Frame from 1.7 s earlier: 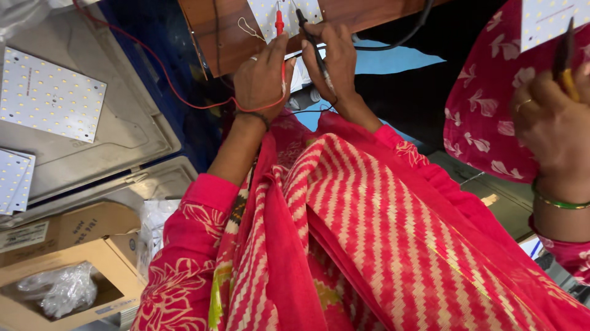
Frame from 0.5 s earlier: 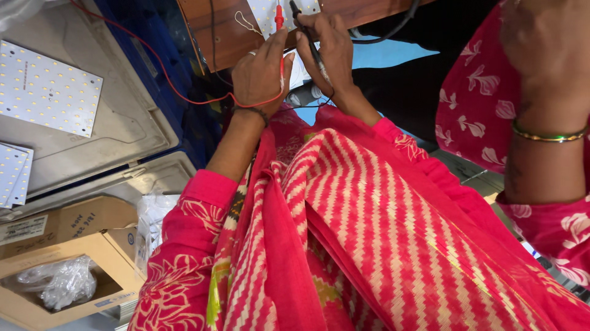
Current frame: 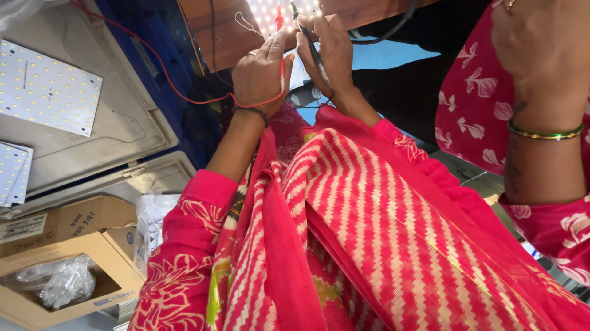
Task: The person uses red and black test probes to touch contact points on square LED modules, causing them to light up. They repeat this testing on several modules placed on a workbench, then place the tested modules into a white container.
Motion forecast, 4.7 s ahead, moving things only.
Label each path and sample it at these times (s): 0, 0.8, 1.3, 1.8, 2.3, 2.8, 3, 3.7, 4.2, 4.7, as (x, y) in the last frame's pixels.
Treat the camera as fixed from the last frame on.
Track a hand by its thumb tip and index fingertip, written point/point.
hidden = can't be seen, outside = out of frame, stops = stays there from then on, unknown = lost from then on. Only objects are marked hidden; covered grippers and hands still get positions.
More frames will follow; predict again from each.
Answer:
black test probe: (307, 39) (307, 40) (302, 43) (301, 42) (302, 44) (304, 47) (303, 47) stops
right hand: (301, 36)/(304, 21) (301, 36)/(304, 23) (295, 42)/(297, 23) (295, 44)/(298, 26) (295, 46)/(299, 26) (296, 47)/(300, 29) (295, 48)/(300, 26) stops

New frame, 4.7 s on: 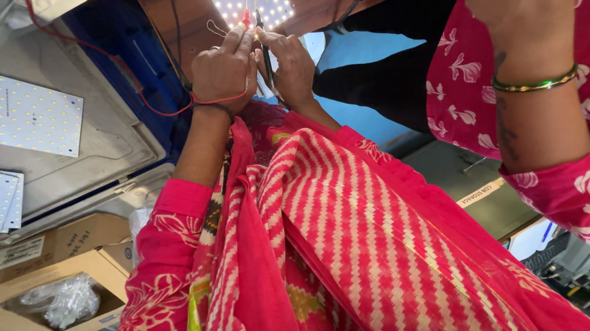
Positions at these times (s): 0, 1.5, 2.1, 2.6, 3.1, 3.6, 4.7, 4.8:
red test probe: (247, 25) (238, 57) (242, 51) (237, 62) (237, 61) (235, 59) (229, 56) (230, 57)
black test probe: (265, 50) (305, 41) (315, 48) (347, 29) (364, 33) (362, 31) (284, 60) (285, 60)
white square LED module: (251, 7) (259, 26) hidden hidden hidden hidden (243, 40) (243, 41)
left hand: (256, 57)/(248, 31) (243, 51)/(242, 27) (243, 53)/(236, 60) (239, 55)/(235, 53) (237, 57)/(232, 57) (235, 55)/(230, 54) (232, 51)/(229, 48) (232, 52)/(229, 48)
right hand: (257, 51)/(258, 28) (285, 27)/(278, 20) (288, 27)/(290, 44) (313, 15)/(307, 29) (322, 20)/(327, 34) (321, 20)/(328, 36) (271, 51)/(272, 36) (273, 51)/(275, 37)

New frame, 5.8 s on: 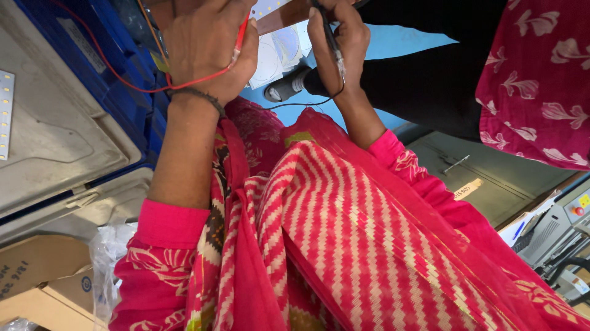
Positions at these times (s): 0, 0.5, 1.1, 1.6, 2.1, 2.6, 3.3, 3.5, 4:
red test probe: (242, 31) (244, 32) (242, 32) (245, 29) (249, 3) (79, 63) outside outside outside
black test probe: (328, 32) (322, 36) (332, 32) (334, 22) (344, 33) (330, 61) (304, 48) (303, 46) (304, 38)
left hand: (247, 27)/outside (249, 26)/outside (247, 26)/outside (250, 29)/outside (256, 32)/outside (92, 103)/(74, 49) (8, 124)/outside outside outside
right hand: (314, 12)/(317, 4) (307, 19)/(311, 4) (318, 17)/(322, 1) outside (327, 13)/outside (316, 62)/(312, 46) (285, 41)/(279, 21) (285, 36)/(280, 18) (287, 27)/(284, 10)

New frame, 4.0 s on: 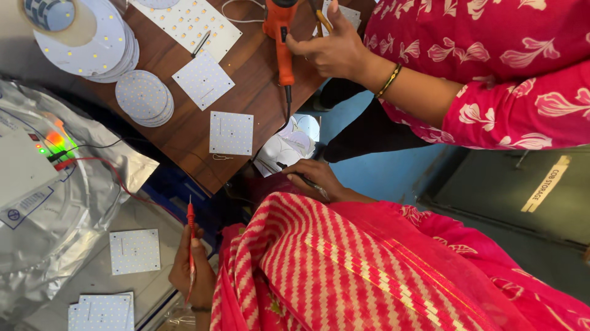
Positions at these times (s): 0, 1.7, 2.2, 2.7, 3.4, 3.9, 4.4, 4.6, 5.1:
red test probe: (191, 228) (195, 211) (196, 226) (218, 262) (242, 273) (245, 270) (239, 259) (227, 249) (210, 141)
black test probe: (299, 176) (297, 168) (285, 165) (284, 190) (283, 209) (299, 212) (297, 202) (296, 178) (255, 128)
left hand: (195, 239)/(187, 226) (200, 222)/(193, 209) (204, 238)/(194, 228) (227, 274)/(214, 261) (252, 284)/(239, 274) (254, 279)/(241, 269) (247, 269)/(235, 259) (236, 256)/(225, 246) (220, 148)/(209, 136)
right hand: (289, 177)/(284, 171) (289, 173)/(284, 169) (299, 73)/(268, 117) (284, 108)/(272, 139) (284, 161)/(278, 154) (315, 155)/(311, 148) (317, 183)/(310, 173) (291, 184)/(286, 172) (253, 134)/(250, 122)

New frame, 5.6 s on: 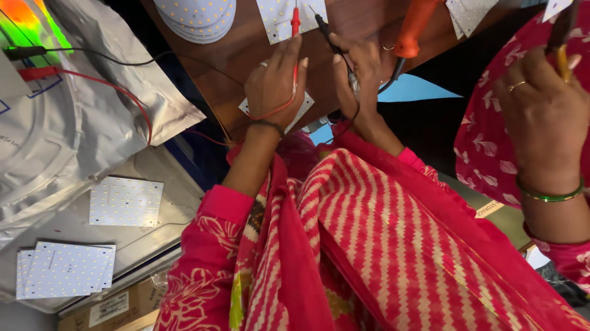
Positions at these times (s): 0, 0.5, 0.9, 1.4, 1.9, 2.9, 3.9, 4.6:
black test probe: (335, 44) (333, 42) (331, 42) (331, 41) (324, 42) (317, 41) (311, 39) (311, 40)
left hand: (304, 63)/(297, 36) (305, 64)/(297, 36) (305, 63)/(298, 39) (305, 64)/(296, 39) (304, 63)/(296, 39) (303, 64)/(295, 40) (301, 71)/(294, 45) (299, 70)/(294, 47)
right hand: (555, 78)/(538, 89) (535, 67)/(527, 79) (457, 87)/(487, 64) (446, 102)/(464, 60) (455, 80)/(488, 45) (512, 74)/(476, 66) (491, 60)/(488, 64) (478, 69)/(491, 41)

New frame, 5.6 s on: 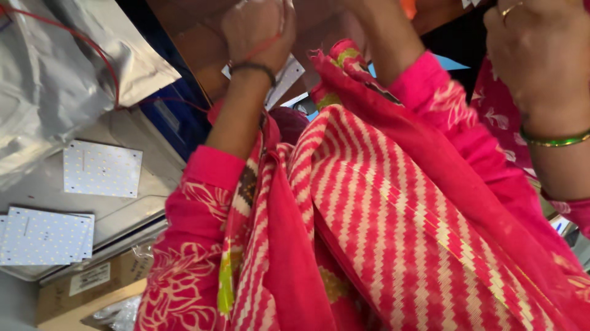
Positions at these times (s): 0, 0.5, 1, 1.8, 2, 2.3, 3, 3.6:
red test probe: (281, 14) hidden hidden (193, 230) (195, 236) (196, 234) (199, 230) (204, 230)
black test probe: hidden hidden hidden (346, 172) (347, 181) (335, 186) (333, 181) (328, 179)
right hand: (505, 30)/(509, 38) (500, 40)/(499, 51) (508, 33)/(508, 45) (348, 182)/(343, 171) (342, 190)/(339, 177) (336, 200)/(333, 187) (330, 194)/(330, 181) (323, 193)/(322, 178)

